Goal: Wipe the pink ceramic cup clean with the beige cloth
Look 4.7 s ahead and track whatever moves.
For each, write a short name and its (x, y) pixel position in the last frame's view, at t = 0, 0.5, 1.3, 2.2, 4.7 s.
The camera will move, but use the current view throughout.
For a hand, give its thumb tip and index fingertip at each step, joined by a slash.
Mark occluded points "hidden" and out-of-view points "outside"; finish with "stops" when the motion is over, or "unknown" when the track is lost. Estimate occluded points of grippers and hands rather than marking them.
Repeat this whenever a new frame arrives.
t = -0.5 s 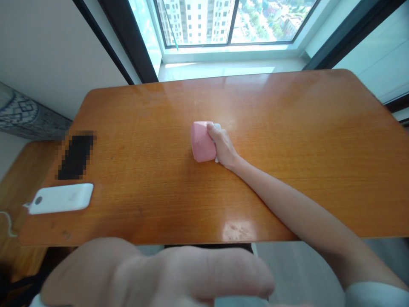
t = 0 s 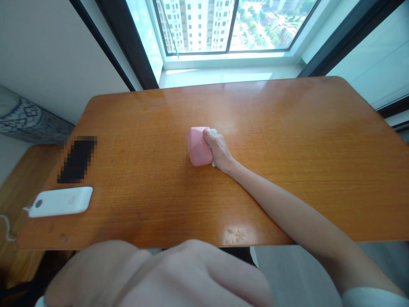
pale beige cloth: (213, 132) (213, 132) (214, 132) (210, 141) (210, 140)
right hand: (205, 127)/(205, 146) (204, 127)/(206, 148) (207, 125)/(199, 143) (193, 144)/(197, 155) (192, 144)/(209, 154)

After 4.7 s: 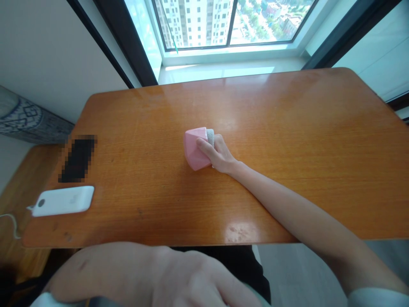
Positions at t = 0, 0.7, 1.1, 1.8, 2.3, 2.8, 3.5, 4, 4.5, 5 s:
right hand: (192, 141)/(210, 151) (196, 134)/(205, 150) (200, 130)/(200, 147) (192, 148)/(198, 154) (199, 132)/(198, 146) (194, 148)/(205, 156) (201, 127)/(202, 145) (194, 145)/(198, 154) (194, 140)/(201, 152) (205, 123)/(197, 141)

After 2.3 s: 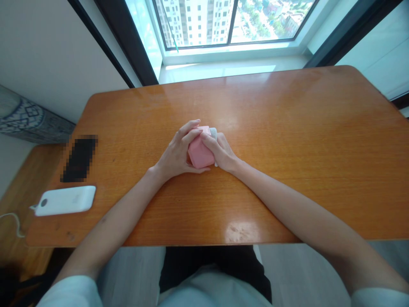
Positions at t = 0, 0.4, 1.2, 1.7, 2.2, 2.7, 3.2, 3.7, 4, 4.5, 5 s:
left hand: (209, 174)/(202, 131) (205, 165)/(200, 132) (210, 172)/(200, 128) (203, 156)/(203, 133) unknown
right hand: (200, 132)/(199, 146) (195, 148)/(206, 156) (203, 127)/(203, 145) (196, 145)/(199, 154) (196, 140)/(202, 152) (206, 123)/(198, 140) (197, 137)/(201, 150) (193, 142)/(202, 153) (199, 129)/(200, 145) (195, 142)/(203, 153) (195, 139)/(204, 151)

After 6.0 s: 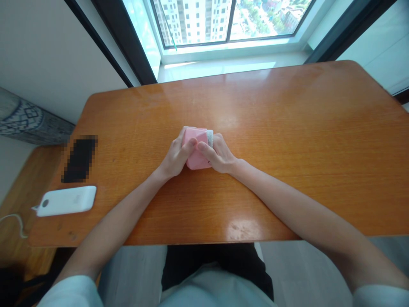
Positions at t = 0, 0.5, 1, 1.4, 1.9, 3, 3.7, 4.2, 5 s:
pale beige cloth: (210, 138) (208, 143) (208, 143) (208, 143) (207, 143) (207, 142) (207, 143) (213, 130) (213, 129)
left hand: (192, 138)/(200, 139) (188, 149)/(196, 126) (187, 145)/(199, 132) (186, 145)/(198, 132) (186, 145)/(197, 132) (186, 145)/(197, 133) (186, 144)/(197, 132) (196, 167)/(192, 124) (206, 174)/(198, 129)
right hand: (194, 144)/(204, 154) (190, 152)/(205, 158) (190, 152)/(205, 158) (190, 152)/(205, 157) (189, 151)/(206, 158) (191, 151)/(207, 157) (191, 151)/(207, 158) (200, 130)/(204, 147) (201, 127)/(198, 143)

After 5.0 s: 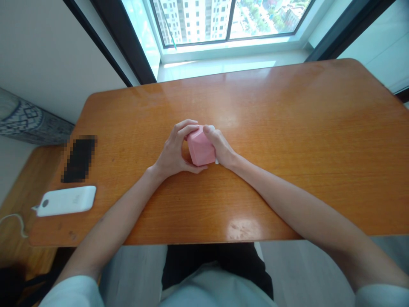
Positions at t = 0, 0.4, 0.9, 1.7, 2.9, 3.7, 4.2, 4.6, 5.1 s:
pink faceted ceramic cup: (201, 146) (198, 146) (195, 146) (198, 145) (193, 152) (195, 149) stops
pale beige cloth: (212, 128) (210, 133) (208, 134) (210, 129) (207, 142) (208, 137) stops
left hand: (206, 173)/(197, 129) (204, 161)/(195, 129) (185, 144)/(193, 125) (208, 170)/(197, 125) (181, 126)/(197, 145) (179, 129)/(195, 130) (193, 152)/(193, 126) (203, 159)/(195, 136) (203, 156)/(202, 134)
right hand: (201, 126)/(198, 143) (195, 135)/(201, 149) (191, 137)/(201, 149) (199, 127)/(197, 144) (190, 153)/(200, 157) (193, 141)/(204, 152) (194, 140)/(206, 151) (194, 139)/(202, 151) (196, 137)/(203, 148)

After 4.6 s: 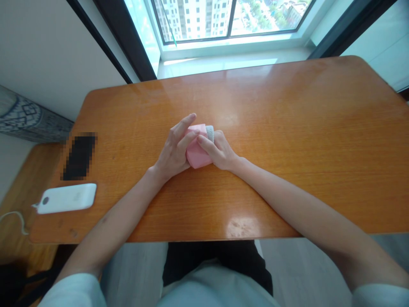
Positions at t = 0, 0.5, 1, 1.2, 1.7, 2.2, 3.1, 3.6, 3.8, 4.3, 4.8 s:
pale beige cloth: (210, 133) (211, 132) (212, 134) (211, 135) (212, 137) (213, 131) (218, 156) (213, 131) (213, 131) (213, 128) (213, 134)
left hand: (204, 156)/(197, 134) (204, 154)/(204, 131) (205, 152)/(200, 128) (202, 147)/(198, 129) (195, 140)/(196, 140) (199, 142)/(198, 129) (207, 165)/(197, 119) (205, 160)/(202, 132) (202, 162)/(199, 124) (209, 169)/(200, 125) (208, 168)/(200, 126)
right hand: (196, 137)/(203, 149) (198, 134)/(205, 146) (195, 138)/(206, 149) (194, 142)/(208, 150) (193, 150)/(204, 154) (196, 134)/(209, 147) (204, 117)/(202, 138) (196, 135)/(206, 147) (196, 135)/(207, 147) (198, 128)/(197, 141) (196, 139)/(209, 150)

